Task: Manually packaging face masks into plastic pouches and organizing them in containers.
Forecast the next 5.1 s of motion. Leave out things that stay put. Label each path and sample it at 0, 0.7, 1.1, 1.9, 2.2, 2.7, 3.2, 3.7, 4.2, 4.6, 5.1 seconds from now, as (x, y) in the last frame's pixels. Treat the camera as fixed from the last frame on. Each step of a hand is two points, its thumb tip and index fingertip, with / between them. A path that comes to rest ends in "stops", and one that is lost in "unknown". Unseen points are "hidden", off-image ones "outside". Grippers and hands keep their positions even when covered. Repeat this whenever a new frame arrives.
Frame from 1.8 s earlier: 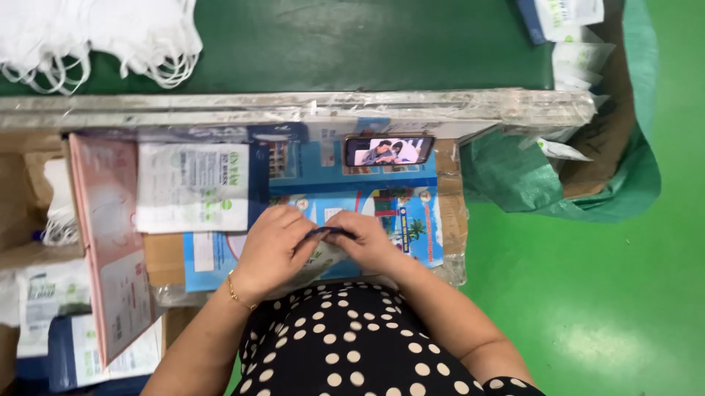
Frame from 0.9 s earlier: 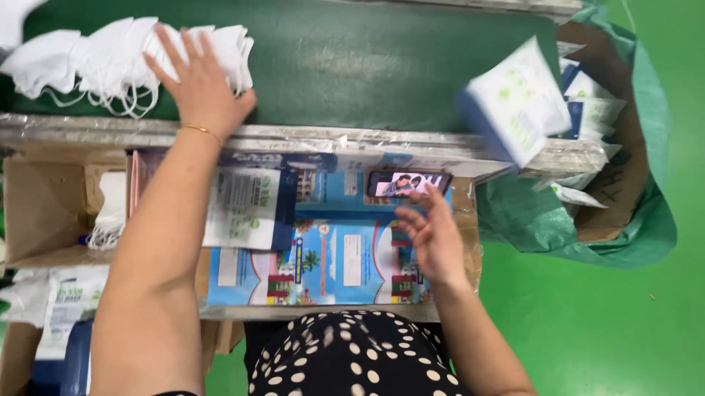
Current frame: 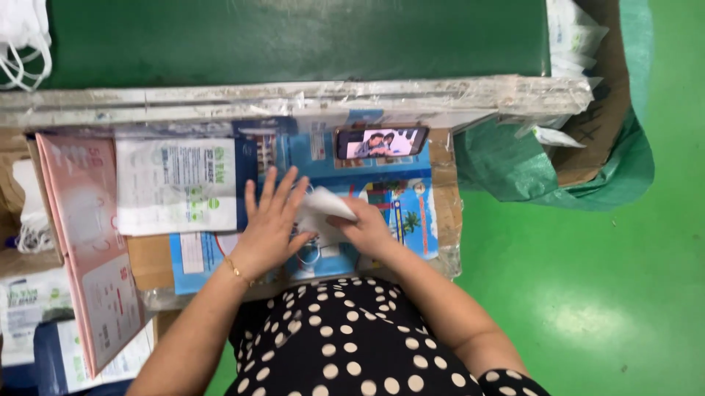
stack of white face masks: (323, 215) (336, 234) (351, 198) (311, 221) (329, 199) hidden hidden hidden hidden hidden hidden
white and blue mask pouch: (185, 185) (185, 185) (193, 182) (266, 191) (264, 204) (311, 238) (318, 250) (328, 174) hidden hidden hidden
stack of white face masks: (22, 31) (22, 31) (22, 31) (22, 31) (22, 31) (22, 31) (22, 31) (22, 31) outside (324, 217) (333, 213)
left hand: (312, 236)/(303, 180) (261, 200)/(252, 170) (260, 195)/(250, 174) (303, 219)/(287, 219) (309, 218)/(299, 225) (310, 224)/(308, 220) (300, 235)/(302, 225) (255, 166)/(241, 136) (163, 25)/(168, 6) (295, 230)/(293, 188) (319, 234)/(325, 188)
right hand: (333, 232)/(331, 191) (358, 242)/(348, 227) (363, 209)/(357, 185) (313, 226)/(321, 203) (320, 217)/(323, 206) (325, 250)/(320, 244) (323, 246)/(321, 213) (393, 193)/(386, 180) (383, 206)/(373, 190) (340, 229)/(338, 207) (327, 237)/(330, 193)

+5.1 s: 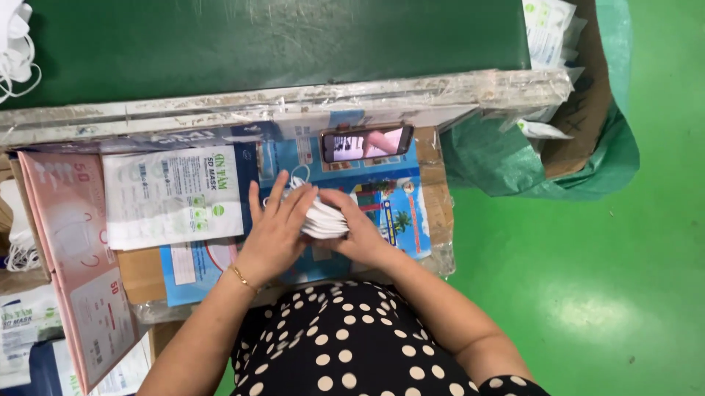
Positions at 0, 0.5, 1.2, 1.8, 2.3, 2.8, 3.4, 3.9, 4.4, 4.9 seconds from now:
stack of white face masks: (317, 216) (368, 284) (317, 219) (275, 255) (309, 228) (300, 255) hidden hidden hidden hidden
white and blue mask pouch: (181, 196) (181, 196) (174, 200) (229, 225) (230, 219) (262, 285) (317, 279) (352, 281) (344, 265) (499, 49)
white and blue mask pouch: hidden hidden hidden (290, 195) (312, 199) (312, 199) (312, 199) (312, 199) (312, 199) (329, 213)
left hand: (311, 239)/(313, 192) (254, 203)/(242, 174) (255, 201)/(240, 187) (273, 222)/(262, 223) (296, 241)/(288, 244) (284, 237)/(278, 217) (295, 248)/(288, 250) (329, 268)/(325, 267) (300, 249)/(305, 244) (300, 246)/(305, 217)
right hand: (319, 241)/(319, 197) (364, 250)/(350, 246) (341, 239)/(318, 215) (289, 252)/(301, 229) (308, 242)/(308, 224) (305, 274)/(300, 249) (322, 281)/(315, 277) (337, 267)/(330, 261) (366, 254)/(364, 247) (410, 201)/(409, 186)

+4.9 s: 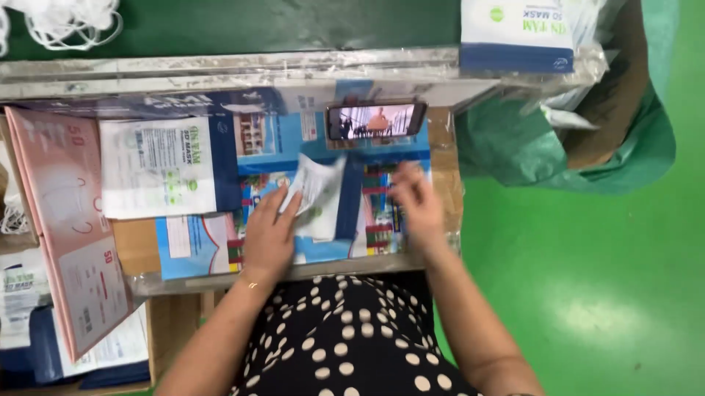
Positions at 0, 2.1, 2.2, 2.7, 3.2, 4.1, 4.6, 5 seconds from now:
white and blue mask pouch: (322, 200) (160, 168) (161, 170) (165, 176) stops
stack of white face masks: (72, 20) (72, 20) (72, 20) (72, 20) (159, 1) (307, 198) (304, 218) (360, 264)
left hand: (288, 231)/(294, 201) (157, 191)/(139, 172) (160, 192)/(139, 175) (159, 99)/(55, 43) (144, 40)/(146, 14) (303, 235)/(290, 174) (300, 233)/(299, 192) (229, 186)/(212, 164)
right hand: (404, 191)/(404, 176) outside (292, 390)/(278, 392) (317, 250)/(311, 225) (323, 240)/(323, 215) (315, 223)/(314, 194) (303, 245)/(297, 204) (333, 246)/(326, 239)

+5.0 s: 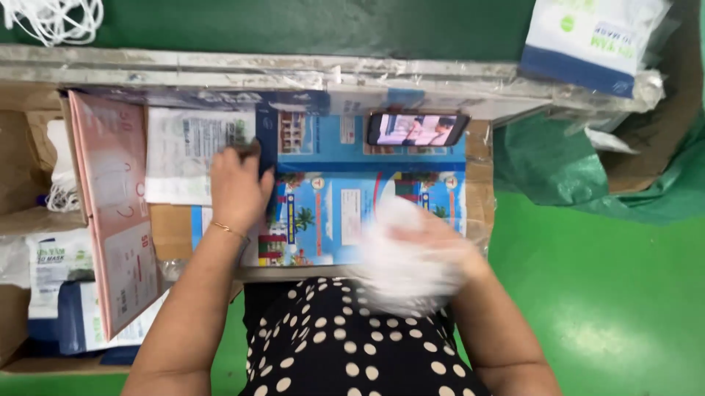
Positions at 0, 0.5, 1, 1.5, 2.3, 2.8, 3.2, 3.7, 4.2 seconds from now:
white and blue mask pouch: (207, 156) (204, 148) (200, 150) (278, 161) (341, 218) (335, 241) (358, 237) (352, 239) (552, 22)
stack of white face masks: (402, 259) (343, 214) (344, 215) (314, 236) (345, 205) hidden hidden hidden hidden
stack of white face masks: (53, 17) (53, 17) (53, 17) (53, 17) (53, 17) (53, 17) (53, 17) (53, 17) outside
left hand: (267, 167)/(253, 143) (267, 161)/(252, 139) (255, 152)/(243, 134) (294, 182)/(282, 182) (315, 188)/(300, 154) (337, 222)/(330, 218) (318, 219)/(318, 205) (318, 227)/(324, 216) (218, 1)/outside
right hand: (371, 237)/(364, 230) (365, 230)/(340, 206) (354, 232)/(339, 205) (331, 242)/(328, 205) (341, 236)/(332, 221) (338, 255)/(332, 245) (356, 231)/(351, 202) (355, 237)/(359, 225) (461, 146)/(440, 132)

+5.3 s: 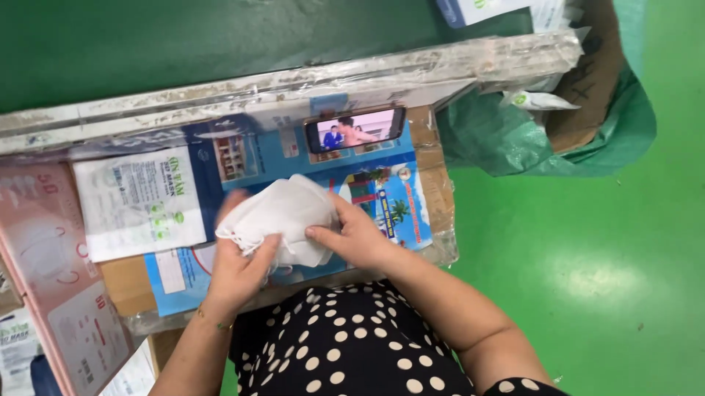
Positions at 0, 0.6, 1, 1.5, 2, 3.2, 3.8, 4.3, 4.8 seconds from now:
stack of white face masks: (281, 222) (302, 235) (308, 228) (348, 244) (454, 307) (252, 264) (293, 227) hidden hidden
white and blue mask pouch: (148, 202) (148, 202) (148, 202) (148, 202) (148, 202) (211, 230) (227, 225) (269, 284) (288, 272)
left hand: (271, 237)/(251, 204) (284, 249)/(288, 215) (299, 260)/(283, 205) (324, 251)/(333, 219) (195, 222)/(175, 196) (260, 257)/(244, 247) (274, 251)/(263, 244) (277, 247)/(270, 243) (279, 258)/(277, 244)
right hand: (309, 239)/(306, 200) (319, 241)/(307, 224) (322, 246)/(307, 214) (341, 256)/(332, 236) (374, 262)/(348, 247) (273, 259)/(276, 235) (296, 254)/(289, 240) (302, 282)/(292, 272) (297, 255)/(291, 244)

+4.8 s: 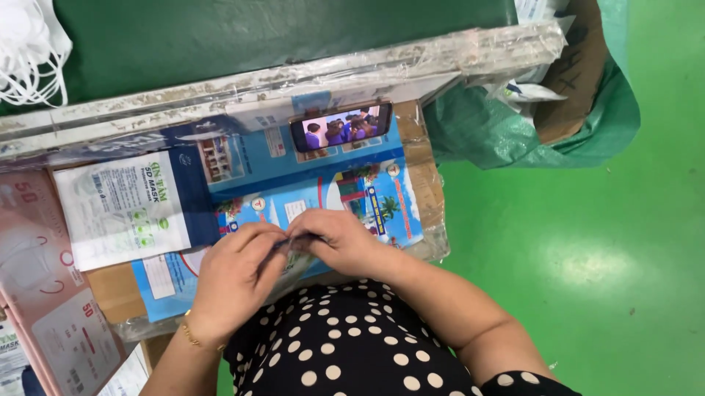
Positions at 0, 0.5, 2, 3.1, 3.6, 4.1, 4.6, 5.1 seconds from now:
stack of white face masks: (31, 46) (31, 46) (284, 219) (293, 254) (269, 228) (288, 228) (260, 256) (296, 219)
white and blue mask pouch: (132, 209) (132, 209) (132, 209) (132, 209) (119, 218) (131, 218) (220, 213) (222, 222)
left hand: (282, 252)/(279, 239) (276, 252)/(272, 243) (276, 237)/(279, 183) (206, 214)/(190, 192) (201, 209)/(183, 193) (188, 195)/(170, 194) (247, 224)/(228, 229) (270, 230)/(258, 238)
right hand: (299, 249)/(293, 239) (317, 247)/(316, 236) (291, 239)/(290, 191) (331, 221)/(330, 219) (312, 241)/(289, 221) (308, 241)/(288, 221) (273, 252)/(274, 227) (287, 243)/(282, 215)

